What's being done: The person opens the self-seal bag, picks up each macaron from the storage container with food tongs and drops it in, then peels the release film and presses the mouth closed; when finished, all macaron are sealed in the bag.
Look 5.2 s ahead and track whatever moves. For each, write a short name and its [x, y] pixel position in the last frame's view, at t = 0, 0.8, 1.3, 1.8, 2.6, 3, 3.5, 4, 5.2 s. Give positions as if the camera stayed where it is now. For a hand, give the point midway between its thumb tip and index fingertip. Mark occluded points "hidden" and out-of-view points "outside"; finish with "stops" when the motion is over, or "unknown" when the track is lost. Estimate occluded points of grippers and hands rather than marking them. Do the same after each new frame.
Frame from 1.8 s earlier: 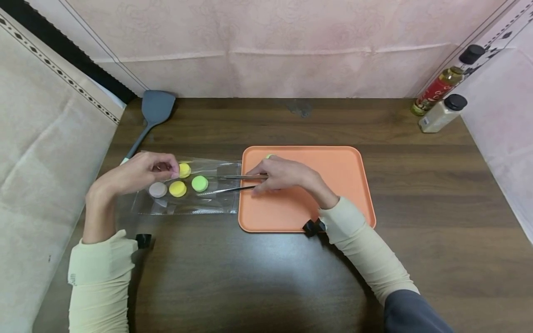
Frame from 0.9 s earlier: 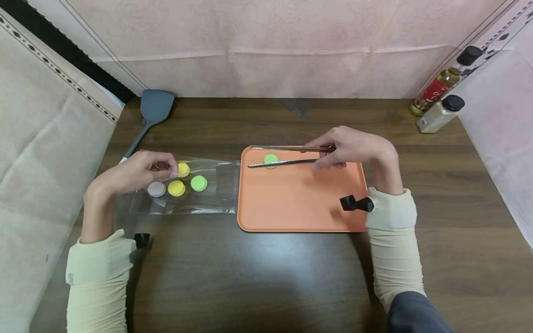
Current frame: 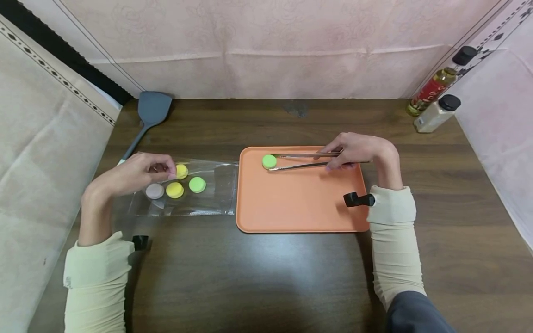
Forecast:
metal food tongs: [316, 160] [305, 164] [277, 168] [253, 172] [243, 174] [254, 173] [322, 153] [396, 185] [394, 196]
green macaron: [269, 162] [256, 168] [231, 172] [211, 172] [200, 168] stops
left hand: [172, 177] [172, 178] [173, 178] [171, 177] [173, 177] [173, 178] [172, 178] [174, 178] [216, 159]
right hand: [319, 165] [308, 169] [280, 173] [259, 181] [242, 181] [265, 184] [332, 169] [397, 195] unknown

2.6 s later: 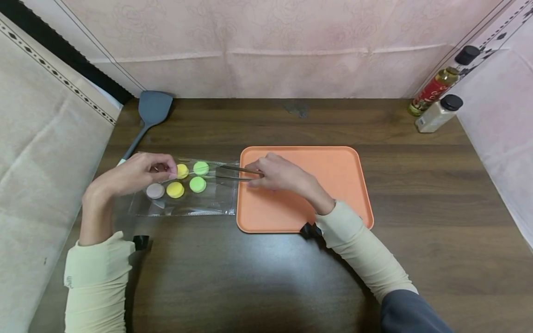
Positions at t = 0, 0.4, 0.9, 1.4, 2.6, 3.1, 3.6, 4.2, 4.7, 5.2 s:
metal food tongs: [243, 174] [255, 173] [318, 153] [393, 186] [388, 195] stops
green macaron: [201, 168] [202, 168] [202, 168] [202, 168] [202, 168] [200, 170] [198, 172] [187, 179] stops
left hand: [173, 177] [173, 177] [172, 177] [174, 178] [217, 159] [224, 159] [212, 150] [204, 148] stops
right hand: [243, 181] [266, 184] [333, 170] [398, 195] unknown

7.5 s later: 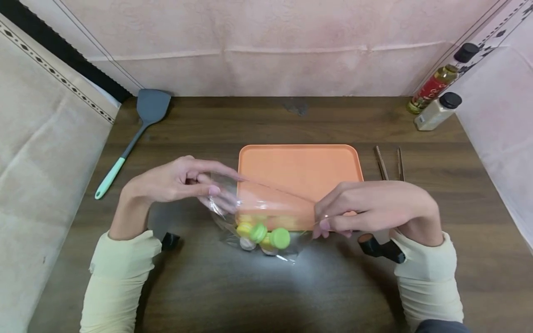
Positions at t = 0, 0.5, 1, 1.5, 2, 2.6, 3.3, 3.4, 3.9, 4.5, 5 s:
clear self-seal bag: [268, 218] [297, 218] [304, 217] [306, 214] [298, 219] [296, 223] stops
green macaron: [259, 233] [291, 233] [298, 231] [301, 228] [301, 230] [295, 241] stops
green macaron: [280, 238] [314, 229] [321, 232] [326, 233] [319, 237] [319, 241] stops
left hand: [228, 186] [258, 215] [267, 207] [283, 190] [281, 192] [274, 201] [276, 208] [276, 208] [279, 209] [278, 207] [282, 198]
right hand: [322, 231] [359, 218] [365, 213] [371, 209] [286, 193] [276, 193] [278, 194] [279, 194] [282, 195] [274, 198] [281, 186]

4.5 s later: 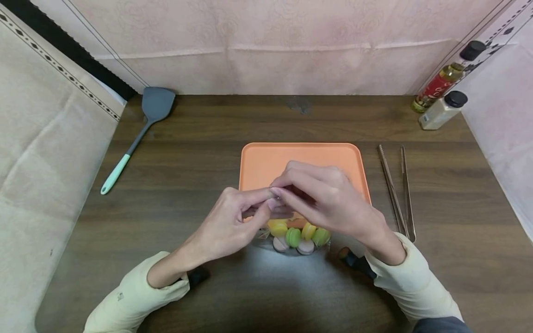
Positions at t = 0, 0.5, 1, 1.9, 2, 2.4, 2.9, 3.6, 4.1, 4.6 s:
clear self-seal bag: [296, 223] [298, 222] [303, 214] [305, 210] stops
thin release film strip: hidden hidden [309, 172] [378, 139] [381, 138] [403, 135] [410, 139] [388, 142] [384, 157] [405, 169]
left hand: [278, 204] [282, 195] [285, 191] [284, 187] [284, 187] [283, 187] [282, 186] stops
right hand: [273, 195] [280, 183] [314, 153] [406, 106] [412, 105] [445, 95] [453, 95] [420, 114] [404, 126] [427, 144]

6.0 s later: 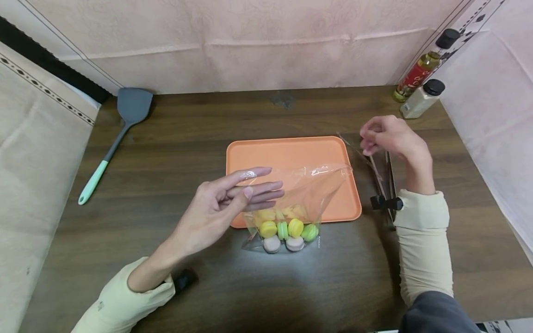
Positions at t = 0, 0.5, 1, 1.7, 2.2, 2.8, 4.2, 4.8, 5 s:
clear self-seal bag: [292, 205] [293, 206] [292, 205] [281, 210] [279, 210] [275, 214] [272, 218] stops
green macaron: [282, 230] [283, 231] [282, 230] [277, 233] [278, 232] [274, 234] stops
green macaron: [310, 232] [310, 233] [309, 233] [305, 234] [306, 235] [301, 236] stops
thin release film strip: [361, 154] [361, 155] [358, 156] [345, 148] stops
left hand: [264, 180] [265, 181] [263, 181] [251, 174] [249, 175] [239, 170] [231, 190] [234, 189] [239, 191]
right hand: [359, 138] [369, 168] [358, 167] [304, 187] [309, 178] [318, 174] [315, 182] [323, 189] [324, 192]

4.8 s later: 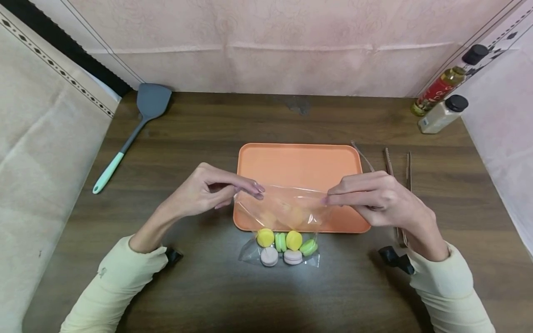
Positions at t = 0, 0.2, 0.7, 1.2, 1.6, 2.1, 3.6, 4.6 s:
clear self-seal bag: [281, 224] [281, 224] [284, 223] [281, 229] [280, 232] [280, 235] [231, 224] [196, 179]
green macaron: [281, 241] [280, 241] [281, 241] [281, 244] [280, 244] [281, 244] [232, 241] [194, 194]
green macaron: [309, 247] [309, 248] [308, 247] [308, 249] [307, 249] [307, 250] [258, 246] [219, 201]
left hand: [245, 192] [251, 194] [260, 192] [262, 190] [261, 194] [262, 198] [202, 191] [167, 141]
right hand: [336, 199] [337, 202] [331, 204] [286, 207] [274, 209] [285, 216] [278, 202] [228, 146]

